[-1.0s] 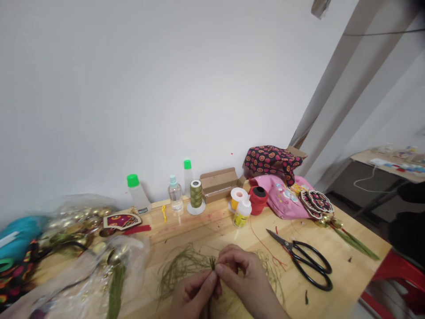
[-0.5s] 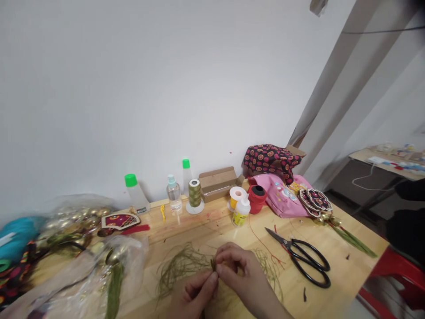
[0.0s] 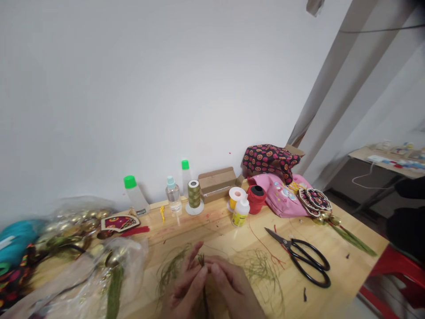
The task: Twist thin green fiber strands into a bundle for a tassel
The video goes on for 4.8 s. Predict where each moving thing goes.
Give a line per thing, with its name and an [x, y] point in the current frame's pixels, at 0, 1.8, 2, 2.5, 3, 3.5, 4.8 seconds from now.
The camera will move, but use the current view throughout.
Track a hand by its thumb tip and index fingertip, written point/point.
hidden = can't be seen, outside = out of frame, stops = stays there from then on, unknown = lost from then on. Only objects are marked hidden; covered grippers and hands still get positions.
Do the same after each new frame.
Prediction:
bundle of green fiber strands: [204, 288] outside outside [185, 278] [165, 283] [173, 283] [196, 285]
tangle of loose green fibers: [222, 262] [222, 262] [214, 289] [219, 299] [212, 286] stops
left hand: [204, 270]/[207, 259] [141, 307]/[143, 303] [166, 279]/[166, 288] [193, 254]/[197, 254] [174, 261]/[176, 252] [182, 262]/[185, 259] [207, 270]/[213, 267]
right hand: [214, 268]/[202, 264] [202, 273]/[197, 260] [205, 267]/[205, 270] [211, 284]/[205, 272] [221, 247]/[219, 247] [221, 239]/[218, 241] [239, 269]/[236, 266]

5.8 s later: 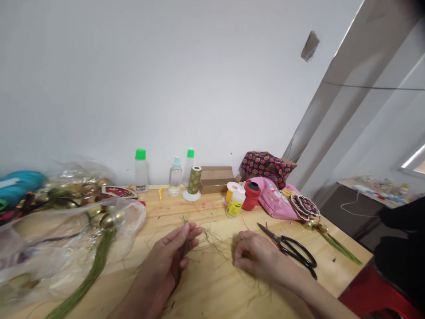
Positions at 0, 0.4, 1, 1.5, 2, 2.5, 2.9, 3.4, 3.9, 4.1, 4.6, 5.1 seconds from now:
bundle of green fiber strands: [181, 250] [181, 249] [185, 251] [191, 260] [183, 257] [164, 251] [178, 256] [178, 256] [191, 255] [192, 255] [191, 256] [196, 262]
left hand: [192, 227]/[193, 225] [192, 228]/[193, 226] [196, 230]/[198, 231] [205, 240]/[211, 246] [196, 232]/[201, 232] [158, 218]/[162, 209] [190, 227]/[197, 229] [184, 222]/[189, 220] [195, 228]/[202, 224] [195, 227]/[201, 224] [196, 226]/[204, 224] [206, 237]/[205, 258]
right hand: [238, 259]/[239, 265] [247, 243]/[250, 251] [246, 229]/[245, 235] [226, 230]/[227, 235] [219, 251]/[218, 257] [228, 252]/[225, 255] [206, 237]/[201, 232] [201, 224]/[200, 231] [196, 234]/[190, 241] [197, 238]/[192, 246] [197, 239]/[194, 247] [202, 231]/[201, 250]

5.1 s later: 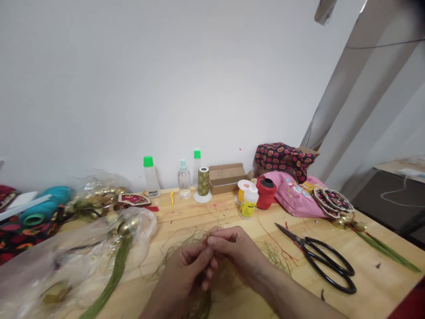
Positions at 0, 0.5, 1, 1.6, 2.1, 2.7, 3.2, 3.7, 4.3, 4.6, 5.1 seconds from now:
bundle of green fiber strands: [207, 275] [203, 278] [184, 270] [189, 273] [198, 279] [193, 277] [190, 272] [190, 272] [193, 269] [189, 270] [190, 278]
left hand: [216, 246]/[217, 269] [217, 248]/[215, 271] [189, 234]/[191, 240] [193, 236]/[197, 242] [210, 244]/[215, 255] [202, 240]/[210, 245] [198, 236]/[205, 239] [196, 235]/[205, 240] [199, 235]/[206, 234] [193, 234]/[202, 225] [194, 235]/[195, 257]
right hand: [210, 240]/[210, 261] [211, 235]/[211, 246] [252, 234]/[250, 238] [248, 235]/[244, 236] [236, 228]/[236, 235] [245, 229]/[247, 223] [257, 240]/[254, 243] [253, 235]/[248, 236] [220, 228]/[221, 237] [200, 230]/[200, 239] [202, 231]/[204, 237]

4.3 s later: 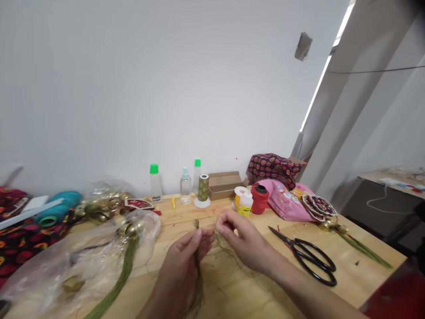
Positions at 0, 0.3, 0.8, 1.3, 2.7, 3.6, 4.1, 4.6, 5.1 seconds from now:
bundle of green fiber strands: [198, 261] [195, 261] [195, 269] [195, 270] [202, 279] [188, 258] [174, 254] [180, 252] [186, 249]
left hand: [202, 232]/[208, 231] [198, 230]/[206, 223] [198, 232]/[199, 251] [203, 234]/[203, 248] [215, 242]/[213, 261] [181, 231]/[184, 225] [172, 227]/[174, 222] [176, 228]/[180, 222] [185, 231]/[190, 228]
right hand: [221, 226]/[222, 232] [204, 228]/[203, 235] [205, 229]/[206, 235] [211, 228]/[209, 233] [211, 235]/[212, 245] [198, 286]/[202, 310] [280, 278]/[273, 272] [260, 248]/[261, 254] [259, 257]/[260, 266]

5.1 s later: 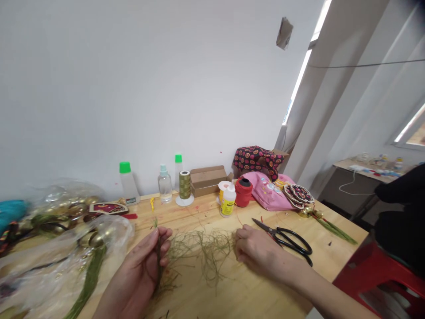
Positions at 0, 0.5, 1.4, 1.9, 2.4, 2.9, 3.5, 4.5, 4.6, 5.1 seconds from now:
bundle of green fiber strands: [159, 257] [163, 262] [179, 269] [178, 266] [177, 267] [177, 273] [177, 275] [177, 261] [175, 263] [158, 282]
left hand: [159, 237]/[164, 233] [169, 238]/[173, 236] [184, 242]/[187, 241] [181, 242]/[188, 241] [183, 240]/[188, 242] [190, 244]/[185, 267] [194, 247]/[183, 274] [183, 242]/[189, 240] [183, 245]/[187, 250] [149, 238]/[152, 228]
right hand: [241, 252]/[242, 261] [239, 224]/[244, 229] [197, 269]/[199, 269] [196, 275]/[197, 274] [199, 279]/[194, 270] [191, 239]/[193, 245] [187, 242]/[191, 247] [175, 258]/[180, 289] [176, 260]/[180, 292] outside

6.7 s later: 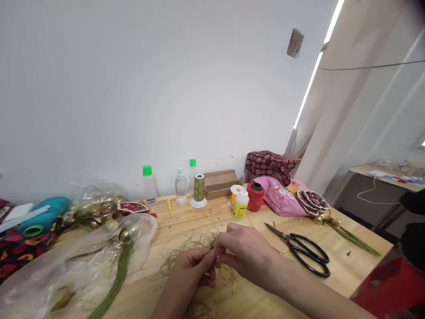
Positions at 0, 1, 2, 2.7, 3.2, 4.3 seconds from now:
bundle of green fiber strands: [205, 280] [204, 282] [199, 273] [198, 270] [198, 273] [206, 285]
left hand: [220, 250]/[221, 270] [223, 255]/[216, 278] [214, 249]/[211, 269] [208, 240]/[212, 242] [211, 243]/[212, 259] [221, 257]/[212, 280]
right hand: [219, 258]/[222, 258] [221, 246]/[223, 253] [217, 248]/[207, 257] [208, 275]/[201, 281] [225, 241]/[219, 244] [215, 251]/[216, 254]

